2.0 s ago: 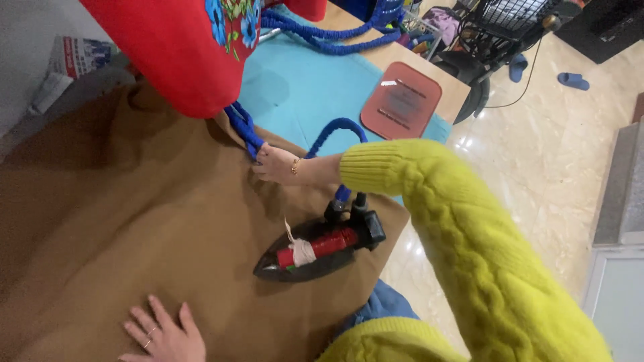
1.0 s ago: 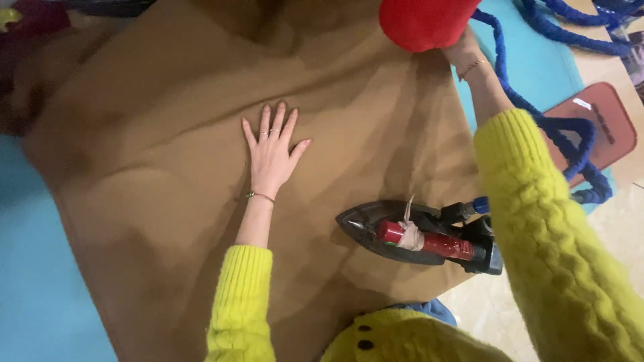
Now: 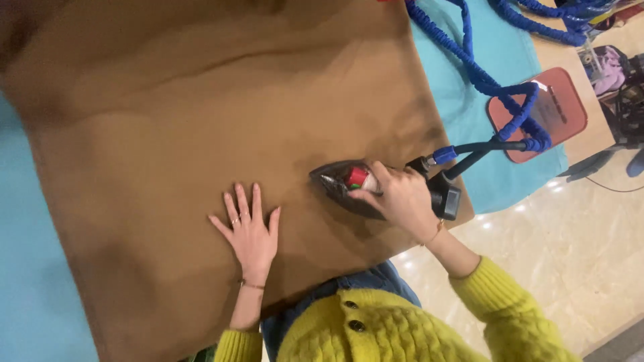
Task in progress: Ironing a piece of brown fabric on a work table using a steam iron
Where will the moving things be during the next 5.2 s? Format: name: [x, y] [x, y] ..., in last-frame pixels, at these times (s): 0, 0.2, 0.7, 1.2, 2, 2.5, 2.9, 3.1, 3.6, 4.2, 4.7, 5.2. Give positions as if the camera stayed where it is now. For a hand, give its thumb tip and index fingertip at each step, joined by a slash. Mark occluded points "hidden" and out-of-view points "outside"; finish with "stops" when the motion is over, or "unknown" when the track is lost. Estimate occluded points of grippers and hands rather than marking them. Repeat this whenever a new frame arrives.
black steam iron with red handle: [382, 191] [392, 202] [375, 106] [361, 70] [423, 212] [387, 86] [382, 93] [388, 169] [358, 190] [318, 77] [333, 161] [339, 210]
left hand: [278, 210]/[257, 186] [282, 210]/[259, 186] [320, 201]/[299, 174] [318, 199]/[299, 174] [301, 217]/[279, 192] [300, 217]/[278, 194] [269, 228]/[240, 212] [199, 259]/[162, 253] [158, 282]/[119, 283] [156, 287]/[120, 287] [166, 276]/[124, 275] [168, 259]/[129, 253]
right hand: [353, 200]/[367, 164] [364, 208]/[374, 180] [346, 99]/[374, 81] [324, 57]/[352, 39] [396, 234]/[413, 209] [352, 80]/[386, 63] [347, 85]/[381, 73] [361, 183]/[383, 154] [331, 204]/[355, 183] [278, 60]/[311, 45] [296, 164]/[326, 144] [305, 222]/[330, 202]

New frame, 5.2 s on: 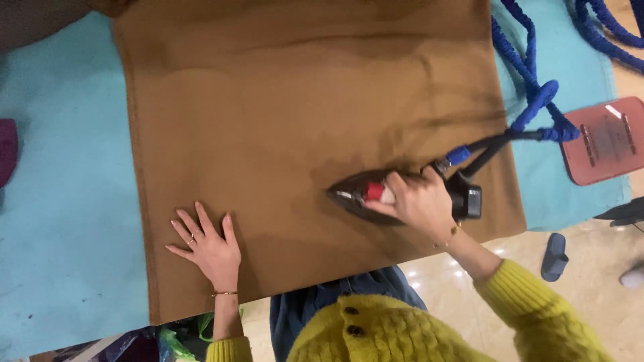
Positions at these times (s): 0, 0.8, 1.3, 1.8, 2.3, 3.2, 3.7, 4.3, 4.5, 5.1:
black steam iron with red handle: [402, 197] [378, 78] [417, 229] [580, 168] [602, 139] [591, 150] stops
brown fabric: [317, 141] [317, 141] [317, 141] [317, 141] [317, 141] [314, 189] [328, 198] [327, 174] [326, 167] [332, 141]
left hand: [228, 217]/[197, 203] [227, 218]/[197, 206] [225, 217]/[196, 207] [227, 220]/[196, 210] [195, 228]/[166, 232] [105, 279]/[111, 276] [173, 353]/[172, 356] [179, 253]/[159, 250] [174, 224]/[152, 228] [174, 131]/[159, 128]
right hand: [367, 203]/[394, 188] [337, 65]/[371, 49] [401, 227]/[411, 225] [576, 149]/[590, 134] [581, 119]/[633, 102] [539, 165]/[538, 157] [499, 274]/[499, 264] [501, 193]/[512, 178] [490, 160]/[506, 141] [488, 46]/[479, 52]

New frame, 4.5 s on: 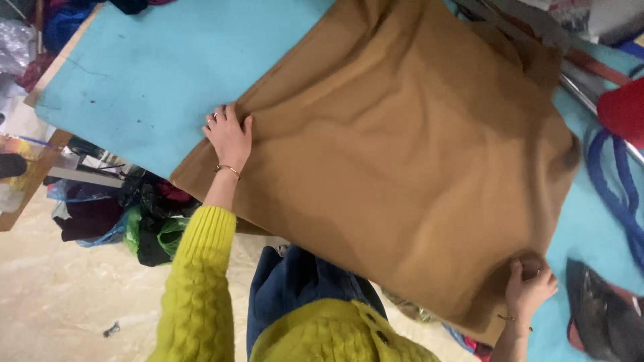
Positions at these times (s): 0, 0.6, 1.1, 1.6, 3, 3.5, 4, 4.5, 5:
brown fabric: [387, 166] [405, 151] [397, 138] [397, 138] [395, 136] [395, 136] [377, 153] [373, 166] [376, 168]
left hand: [248, 116]/[232, 106] [299, 57]/[291, 48] [288, 16]/[286, 18] [303, 20]/[299, 21] [380, 132]/[392, 107] [294, 93]/[287, 70] [176, 161]/[164, 162] [163, 160]/[165, 173] [167, 168]/[174, 173]
right hand: [516, 264]/[540, 257] [580, 171]/[567, 173] [567, 128]/[571, 140] [540, 123]/[535, 124] [458, 119]/[469, 99] [488, 125]/[502, 108] [510, 343]/[502, 340] [511, 338]/[505, 329] [507, 337]/[503, 332]

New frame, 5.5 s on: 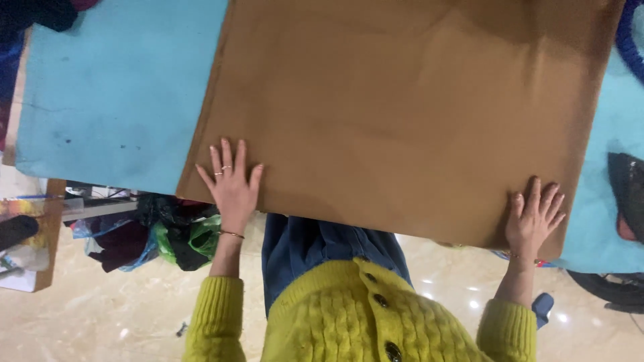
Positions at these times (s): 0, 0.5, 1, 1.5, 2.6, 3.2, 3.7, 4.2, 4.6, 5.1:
black steam iron with red handle: [629, 191] [629, 191] outside [560, 223] [566, 81] [588, 47] [535, 180] [541, 178] [569, 94] [546, 153]
left hand: [262, 166]/[243, 142] [362, 191]/[347, 163] [456, 240]/[463, 207] [428, 202]/[427, 173] outside [394, 67]/[390, 31] [346, 128]/[337, 95] [348, 128]/[339, 96] [414, 192]/[410, 156] [441, 206]/[435, 174]
right hand: [520, 196]/[540, 181] outside outside [539, 227]/[576, 184] [556, 50]/[591, 60] [586, 4]/[612, 10] [508, 174]/[539, 176] [510, 175]/[545, 172] [547, 66]/[582, 53] [518, 142]/[550, 139]

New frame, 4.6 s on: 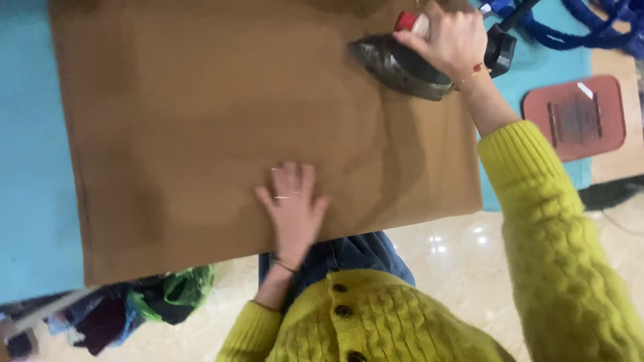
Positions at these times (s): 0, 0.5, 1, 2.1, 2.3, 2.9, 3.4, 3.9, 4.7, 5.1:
black steam iron with red handle: [425, 56] [420, 123] [405, 163] [359, 78] [368, 147] [350, 118] [345, 55] [352, 59] outside [351, 126]
brown fabric: [267, 121] [267, 121] [267, 121] [267, 121] [267, 121] [267, 121] [297, 96] [307, 109] [278, 120] [278, 120]
left hand: [322, 199]/[303, 167] [351, 203]/[334, 175] [288, 187]/[258, 168] [284, 191]/[253, 170] [230, 189]/[197, 172] [157, 112]/[126, 97] [94, 9]/[93, 21] [90, 14]/outside [188, 51]/[162, 20] [239, 182]/[216, 151]
right hand: [394, 36]/[425, 10] [393, 121]/[424, 106] [381, 168]/[405, 146] [326, 51]/[361, 45] [339, 141]/[373, 126] [328, 106]/[360, 97] [321, 25]/[352, 7] [328, 33]/[367, 24] outside [324, 114]/[363, 108]

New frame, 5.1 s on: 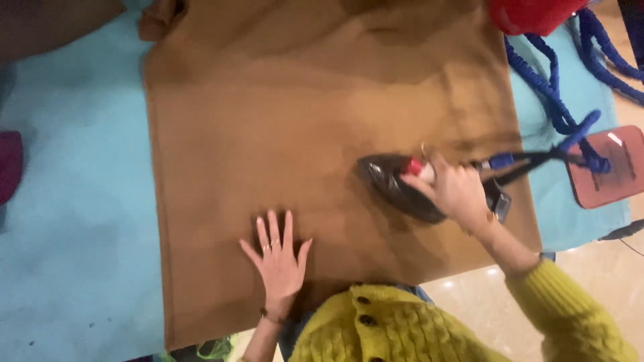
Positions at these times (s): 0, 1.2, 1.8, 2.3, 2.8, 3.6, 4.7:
black steam iron with red handle: [425, 187] hidden [505, 269] [490, 153] [477, 178] [456, 221] [373, 92]
left hand: [310, 240]/[288, 212] [399, 266]/[383, 240] [390, 249]/[366, 230] [392, 248]/[367, 233] [392, 250]/[368, 233] [291, 266]/[256, 268] [277, 273]/[242, 269]

